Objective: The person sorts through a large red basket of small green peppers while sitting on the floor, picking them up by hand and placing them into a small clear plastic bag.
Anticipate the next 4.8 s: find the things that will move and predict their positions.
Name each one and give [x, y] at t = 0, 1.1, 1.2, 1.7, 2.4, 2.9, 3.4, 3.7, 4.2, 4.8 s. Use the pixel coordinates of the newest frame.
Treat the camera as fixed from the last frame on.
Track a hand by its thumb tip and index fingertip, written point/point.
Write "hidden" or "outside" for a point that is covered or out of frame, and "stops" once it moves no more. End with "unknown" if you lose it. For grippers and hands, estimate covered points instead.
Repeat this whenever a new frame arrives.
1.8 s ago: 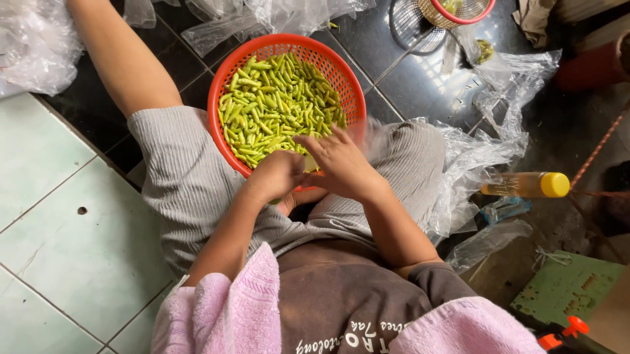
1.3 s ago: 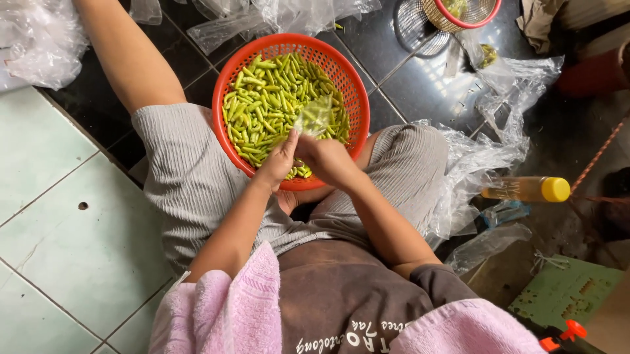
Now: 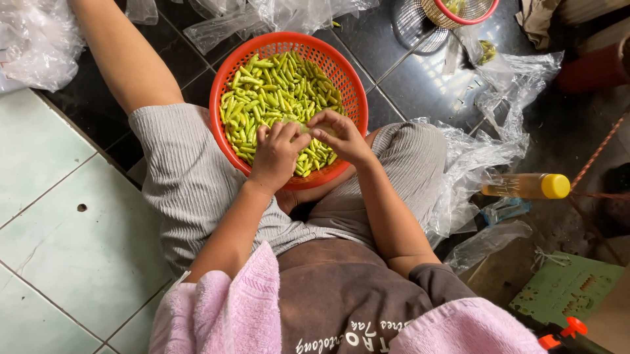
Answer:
small knotted bag of green peppers: [301, 138] [303, 147] [303, 147] [299, 146] [304, 162] [356, 119] [455, 38] outside [505, 2] [410, 78]
small pink-rimmed mesh basket: [460, 8] [460, 8] [460, 8] [460, 8] [460, 8] [460, 8] [460, 8] [460, 8] outside [405, 64]
left hand: [295, 147]/[305, 143] [291, 140]/[300, 133] [292, 139]/[302, 128] [288, 136]/[288, 132] [292, 134]/[292, 137] [301, 140]/[297, 139] [324, 163]/[321, 159] [328, 168]/[326, 161] [329, 168]/[329, 162] [329, 175]/[330, 164]
right hand: [307, 134]/[303, 127] [298, 135]/[296, 123] [301, 133]/[304, 121] [297, 133]/[306, 119] [295, 137]/[295, 145] [370, 105]/[369, 104] [474, 23]/[476, 26] outside [456, 58]/[448, 43] [445, 158]/[448, 168]

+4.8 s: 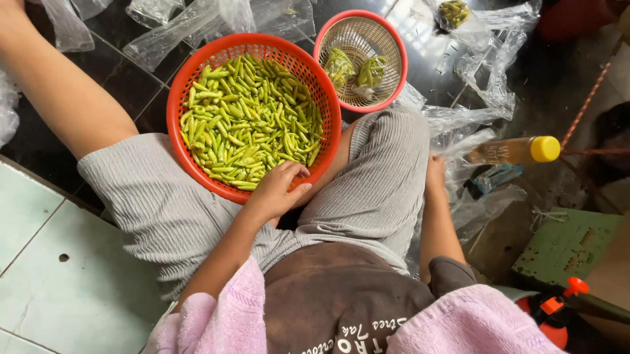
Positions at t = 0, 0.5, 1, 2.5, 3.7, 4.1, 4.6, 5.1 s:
long clear plastic strip: [455, 162] [468, 137] [252, 123] [281, 109] stops
small clear plastic bag: hidden hidden [256, 149] [272, 146] [275, 148] [278, 149] [273, 153] [278, 144]
left hand: [309, 187]/[308, 176] [298, 178]/[297, 167] [259, 149]/[256, 148] [276, 154]/[271, 152] [270, 152]/[271, 150] [277, 154]/[273, 156] [270, 157]/[265, 156] [275, 161]/[278, 159]
right hand: [425, 149]/[431, 157] [469, 138]/[467, 135] [283, 130]/[287, 131] [277, 150]/[284, 148] [277, 158]/[279, 141] [285, 144]/[286, 134] [279, 154]/[280, 136] [281, 163]/[280, 152]

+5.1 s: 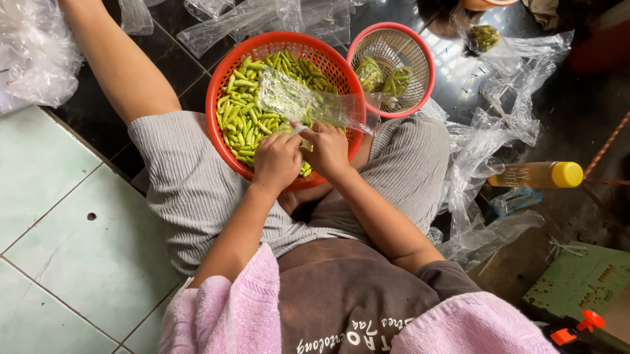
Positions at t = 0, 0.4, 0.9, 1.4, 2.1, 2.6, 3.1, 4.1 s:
small clear plastic bag: [300, 133] [303, 138] [293, 136] [288, 121] [309, 132] [304, 136] stops
handful of green peppers: hidden hidden hidden hidden [338, 122] [309, 133] stops
left hand: [295, 149]/[299, 147] [299, 146]/[298, 145] [290, 138]/[291, 135] [286, 139]/[289, 134] [302, 148]/[306, 146] [308, 149]/[307, 149] stops
right hand: [301, 152]/[301, 141] [311, 141]/[310, 133] [306, 167]/[304, 140] [316, 156]/[301, 140] [329, 130]/[330, 114] [313, 137]/[306, 122] [315, 136]/[313, 133] [313, 132]/[302, 124]

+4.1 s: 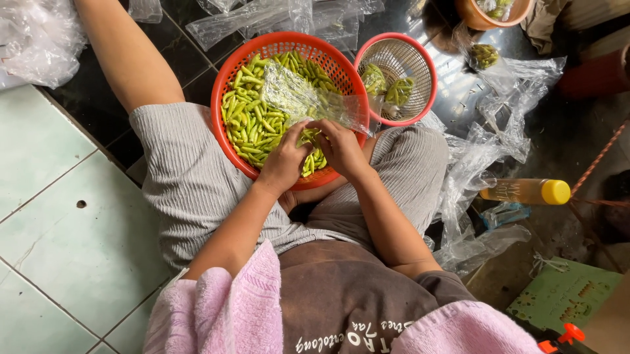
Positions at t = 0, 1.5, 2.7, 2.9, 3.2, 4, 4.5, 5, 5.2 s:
small clear plastic bag: [308, 136] [307, 129] [288, 116] [296, 122] [309, 129] [302, 127] [296, 123] [303, 125] [296, 123]
left hand: [310, 151]/[313, 150] [305, 148]/[308, 147] [290, 131]/[290, 131] [297, 138]/[297, 138] [312, 146]/[310, 147] [301, 141]/[303, 144] [296, 140]/[297, 137] [302, 142]/[302, 143] [297, 138]/[298, 135]
right hand: [318, 134]/[307, 124] [323, 131]/[320, 127] [319, 151]/[313, 130] [325, 135]/[327, 110] [323, 128]/[330, 111] [322, 128]/[322, 121] [308, 152]/[310, 148] [317, 127]/[316, 115] [314, 157]/[314, 139]

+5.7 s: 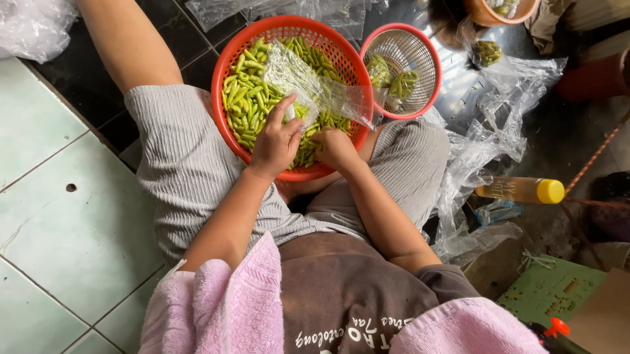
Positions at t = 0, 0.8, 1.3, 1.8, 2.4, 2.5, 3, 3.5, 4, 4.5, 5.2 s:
small clear plastic bag: [301, 111] [310, 120] [309, 122] [292, 102] [277, 96] [275, 92] [279, 99] [299, 111] [301, 109] [305, 112] [309, 114]
left hand: [301, 128]/[302, 125] [316, 137]/[314, 136] [318, 138]/[316, 138] [294, 118]/[295, 121] [282, 114]/[282, 114] [280, 111]/[281, 112] [283, 116]/[284, 117] [297, 128]/[298, 124] [300, 127]/[302, 119] [303, 129]/[305, 122] [307, 128]/[309, 123]
right hand: [317, 151]/[312, 142] [320, 125]/[319, 115] [319, 133]/[316, 114] [307, 135]/[309, 132] [313, 141]/[313, 132] [293, 145]/[289, 134] [311, 142]/[305, 129] [328, 132]/[328, 114] [310, 139]/[318, 117] [316, 143]/[317, 123] [352, 111]/[355, 96]

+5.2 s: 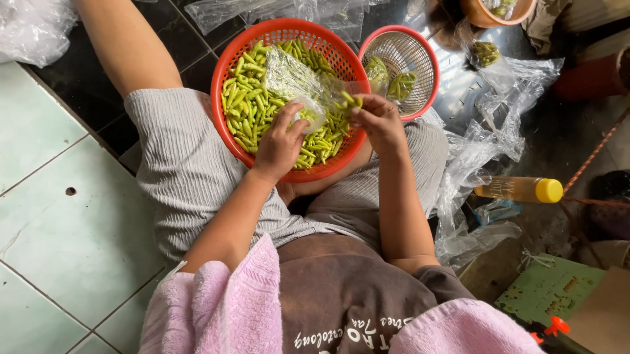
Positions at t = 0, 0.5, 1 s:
handful of green peppers: [351, 101] [320, 118] [312, 122]
right hand: [351, 112]/[353, 97] [319, 125]/[313, 113] [320, 122]/[313, 111]

